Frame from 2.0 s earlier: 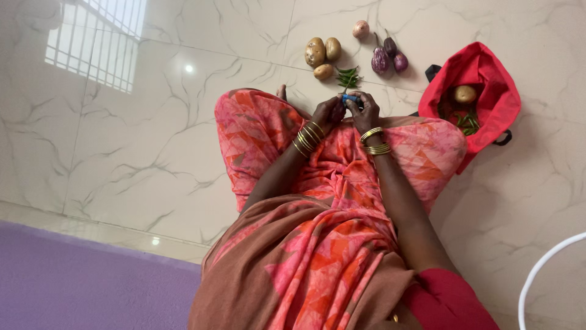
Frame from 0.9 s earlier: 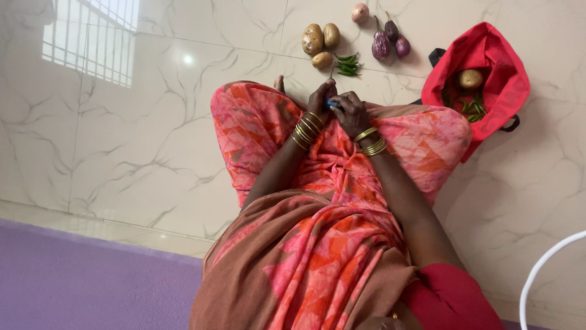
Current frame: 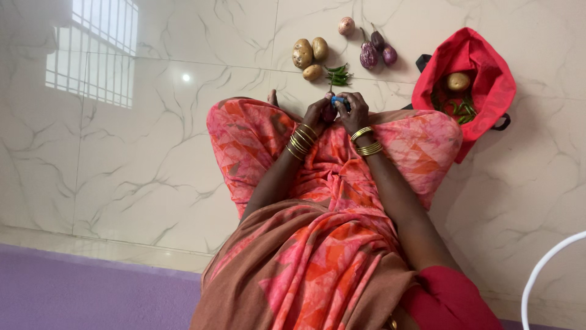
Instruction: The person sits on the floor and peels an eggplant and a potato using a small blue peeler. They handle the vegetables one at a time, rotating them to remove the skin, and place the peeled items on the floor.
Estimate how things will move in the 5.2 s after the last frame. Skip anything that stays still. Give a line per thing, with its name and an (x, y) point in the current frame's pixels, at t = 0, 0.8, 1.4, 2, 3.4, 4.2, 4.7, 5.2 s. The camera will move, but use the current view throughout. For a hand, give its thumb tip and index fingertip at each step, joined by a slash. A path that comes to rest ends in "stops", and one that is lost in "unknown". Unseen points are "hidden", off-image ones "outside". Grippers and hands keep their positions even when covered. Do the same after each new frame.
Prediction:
small blue peeler: (339, 100) (340, 99) (335, 104) (327, 114) (332, 105) (328, 114) (341, 97) (330, 106)
right hand: (337, 102)/(340, 96) (340, 100)/(342, 95) (335, 106)/(337, 99) (326, 117)/(326, 110) (331, 109)/(332, 101) (327, 117)/(326, 109) (340, 98)/(343, 92) (329, 107)/(331, 101)

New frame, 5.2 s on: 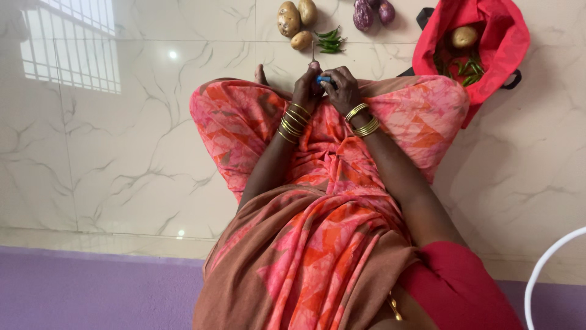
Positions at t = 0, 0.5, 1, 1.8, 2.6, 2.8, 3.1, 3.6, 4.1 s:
small blue peeler: (323, 80) (328, 75) (334, 68) (334, 64) (332, 67) (326, 74) (328, 72) (321, 77) (336, 62)
left hand: (315, 61)/(318, 70) (311, 67)/(316, 67) (320, 68)/(321, 75) (318, 68)/(327, 69) (322, 65)/(324, 70) (309, 64)/(313, 62) (317, 64)/(321, 69) (303, 61)/(307, 62) (325, 64)/(327, 74)
right hand: (323, 81)/(324, 74) (327, 78)/(328, 71) (333, 70)/(334, 63) (333, 65)/(335, 60) (331, 69)/(333, 63) (325, 76)/(326, 69) (327, 74)/(329, 66) (320, 79)/(321, 72) (334, 63)/(337, 55)

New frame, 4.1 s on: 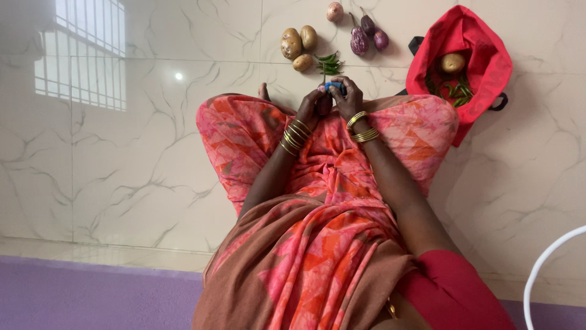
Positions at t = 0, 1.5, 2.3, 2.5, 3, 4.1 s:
small blue peeler: (333, 86) (331, 86) (330, 89) (330, 90) (325, 95) (327, 93)
right hand: (331, 87)/(334, 80) (329, 87)/(331, 81) (327, 90)/(330, 85) (327, 91)/(330, 85) (322, 97)/(326, 91) (325, 95)/(328, 90)

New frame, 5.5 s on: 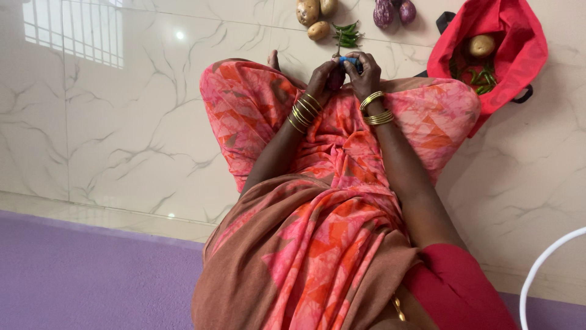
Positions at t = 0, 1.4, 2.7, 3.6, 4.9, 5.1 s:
small purple eggplant: (336, 75) (333, 74) (324, 71) (331, 76) (335, 78) (330, 75)
small blue peeler: (348, 60) (346, 64) (335, 77) (344, 66) (347, 65) (342, 71)
left hand: (336, 58)/(339, 66) (333, 58)/(333, 70) (325, 55)/(326, 60) (334, 61)/(335, 68) (332, 64)/(338, 68) (329, 59)/(331, 65)
right hand: (345, 60)/(349, 55) (342, 66)/(346, 60) (332, 80)/(334, 73) (340, 68)/(343, 62) (345, 66)/(348, 60) (339, 72)/(341, 65)

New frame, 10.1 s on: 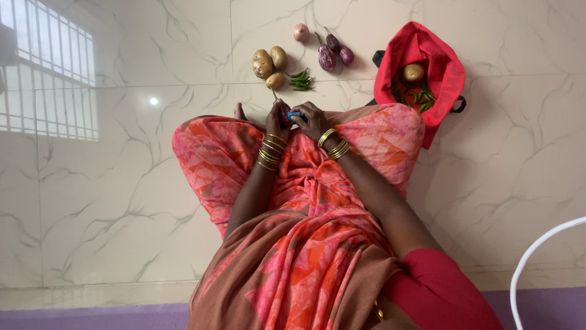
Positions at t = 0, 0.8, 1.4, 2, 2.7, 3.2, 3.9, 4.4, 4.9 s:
small blue peeler: (294, 115) (296, 113) (297, 115) (294, 114) (294, 113) (300, 106) (315, 93) (303, 100) (339, 77)
left hand: (280, 98)/(280, 108) (282, 100)/(287, 104) (287, 102)/(287, 110) (279, 102)/(282, 104) (283, 98)/(284, 105) (285, 100)/(289, 101) (282, 99)/(285, 99) (294, 101)/(297, 106) (281, 98)/(285, 98)
right hand: (292, 117)/(292, 112) (294, 115)/(295, 109) (295, 116)/(296, 110) (293, 117)/(293, 112) (292, 116)/(293, 110) (298, 107)/(299, 102) (313, 92)/(312, 89) (302, 102)/(305, 96) (340, 79)/(342, 73)

